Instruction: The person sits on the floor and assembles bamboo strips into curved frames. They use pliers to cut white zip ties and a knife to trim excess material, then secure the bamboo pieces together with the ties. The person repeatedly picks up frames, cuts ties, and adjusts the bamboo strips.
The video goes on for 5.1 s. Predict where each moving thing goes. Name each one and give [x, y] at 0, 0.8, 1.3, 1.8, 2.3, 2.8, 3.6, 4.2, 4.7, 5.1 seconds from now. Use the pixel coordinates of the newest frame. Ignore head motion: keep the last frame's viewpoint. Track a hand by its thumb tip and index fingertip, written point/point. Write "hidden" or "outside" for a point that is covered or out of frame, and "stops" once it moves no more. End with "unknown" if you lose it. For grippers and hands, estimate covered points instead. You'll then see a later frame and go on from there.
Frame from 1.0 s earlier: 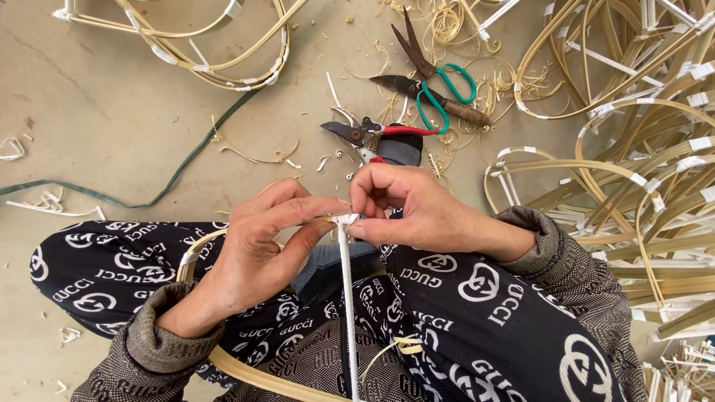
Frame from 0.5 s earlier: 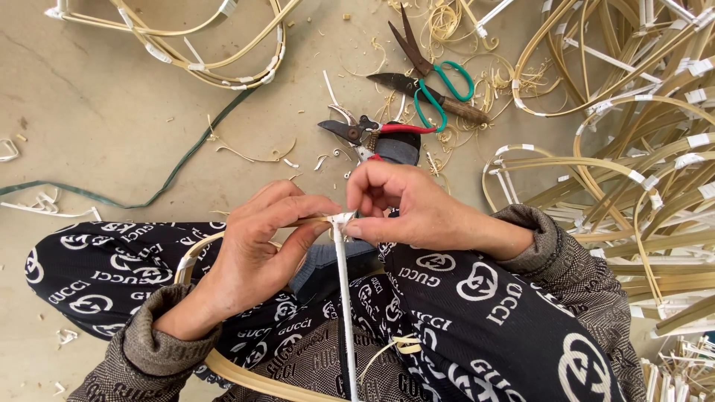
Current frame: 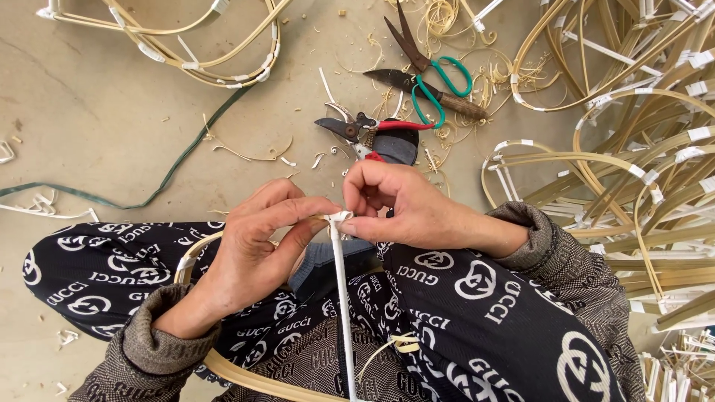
curved bamboo frame with white crossbar: [343, 299] [345, 303] [347, 305] [345, 307] [342, 310] [339, 297] [335, 326] [361, 331] [288, 295] [291, 293]
left hand: [317, 228]/[333, 205] [325, 222]/[344, 201] [331, 224]/[349, 203] [328, 221]/[345, 208] [315, 229]/[326, 237] [320, 205]/[336, 202] [321, 247]/[324, 247] [353, 282]/[368, 276] [260, 228]/[271, 213] [263, 229]/[268, 215]
right hand: [346, 228]/[355, 211] [355, 217]/[355, 201] [361, 222]/[360, 208] [357, 220]/[345, 204] [343, 236]/[338, 223] [334, 176]/[336, 164] [333, 231]/[337, 222] [332, 174]/[332, 171] [425, 94]/[439, 71] [419, 99]/[441, 60]

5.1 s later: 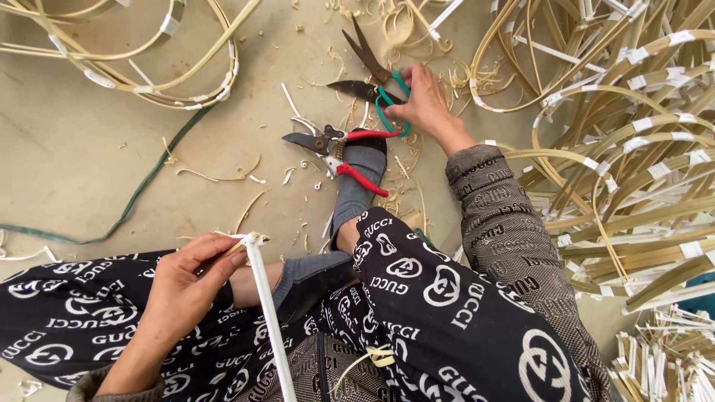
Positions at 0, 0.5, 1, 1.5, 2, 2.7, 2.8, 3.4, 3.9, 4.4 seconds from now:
curved bamboo frame with white crossbar: [271, 322] [271, 306] [268, 320] [257, 339] [260, 294] [142, 263] [132, 261] [286, 169] [278, 188] [213, 216]
green-handled scissors: [384, 80] [385, 145] [353, 201] [340, 210] [343, 182] [318, 97] [328, 81] stops
left hand: [239, 259]/[243, 244] [231, 227]/[238, 199] [236, 235]/[250, 199] [232, 250]/[257, 173] [212, 211]/[210, 127] [155, 149]/[158, 106] [136, 142]/[135, 101] [235, 252]/[240, 203] [207, 269]/[253, 210] [133, 173]/[154, 163]
right hand: [387, 113]/[405, 75] [379, 173]/[380, 124] [382, 223]/[373, 171] [372, 227]/[363, 174] [359, 206]/[367, 182] [343, 115]/[342, 84] [334, 118]/[331, 92] [315, 130]/[306, 126] [302, 141]/[288, 134] [261, 154]/[245, 149]

